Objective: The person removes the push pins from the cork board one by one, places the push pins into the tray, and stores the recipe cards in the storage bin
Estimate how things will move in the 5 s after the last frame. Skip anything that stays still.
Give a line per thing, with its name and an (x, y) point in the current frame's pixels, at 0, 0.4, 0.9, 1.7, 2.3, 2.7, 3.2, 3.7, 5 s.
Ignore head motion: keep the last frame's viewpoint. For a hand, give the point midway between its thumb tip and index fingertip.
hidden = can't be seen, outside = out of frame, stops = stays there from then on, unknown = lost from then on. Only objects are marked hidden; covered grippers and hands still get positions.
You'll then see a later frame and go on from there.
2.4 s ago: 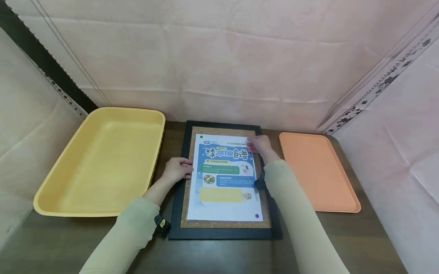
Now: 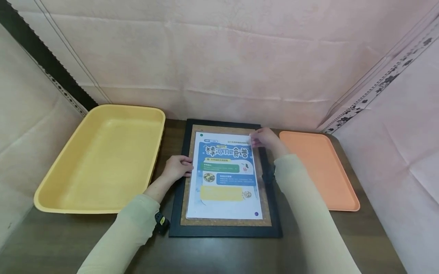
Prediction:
white push pin: hidden (258, 133) (274, 135) (290, 152) (301, 164) (301, 164) hidden hidden (303, 163)
right hand: (249, 136) (257, 133) (273, 135) unknown

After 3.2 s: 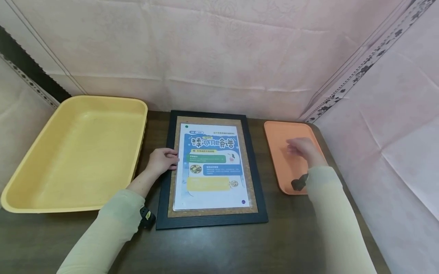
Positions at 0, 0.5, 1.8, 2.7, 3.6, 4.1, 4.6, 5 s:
purple push pin: (244, 202) (244, 202) (244, 201) hidden hidden hidden (247, 187) (255, 175)
right hand: (285, 142) (270, 148) (240, 202) (238, 204) (240, 204) (239, 198) (244, 185) (254, 175)

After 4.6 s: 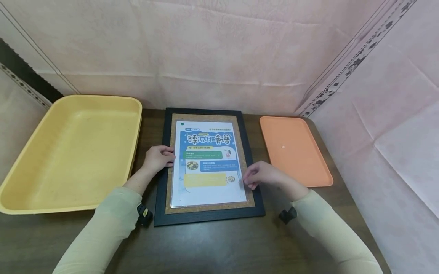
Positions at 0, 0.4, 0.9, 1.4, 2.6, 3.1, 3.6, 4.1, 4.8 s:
purple push pin: (244, 183) (252, 170) (264, 161) (282, 158) stops
right hand: (241, 181) (251, 171) (262, 162) (281, 156) (282, 156) (282, 157) (277, 141) (240, 123) (197, 117)

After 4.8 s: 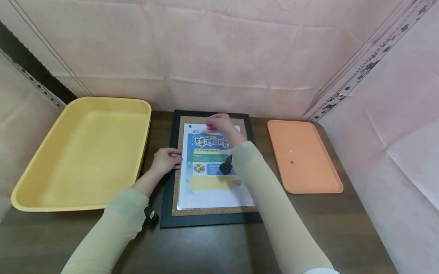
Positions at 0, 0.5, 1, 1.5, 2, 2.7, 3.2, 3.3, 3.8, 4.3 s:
green push pin: (190, 126) (190, 126) (190, 126) (190, 127) (190, 129) (211, 131) (226, 134) (230, 135) hidden hidden
left hand: (180, 155) (181, 155) (181, 156) (182, 155) (181, 155) (181, 155) (182, 153) (183, 153) (183, 151) (181, 145)
right hand: (204, 120) (195, 123) (190, 125) (189, 129) (189, 128) (209, 129) (225, 133) (228, 134) (252, 144) (275, 154)

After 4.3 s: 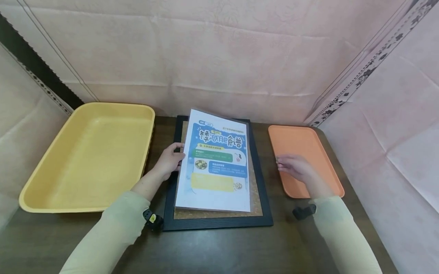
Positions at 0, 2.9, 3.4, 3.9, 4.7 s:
laminated recipe card: (215, 160) hidden hidden (89, 157) (89, 157)
right hand: (275, 158) (293, 168) (293, 168) (295, 168) (296, 171)

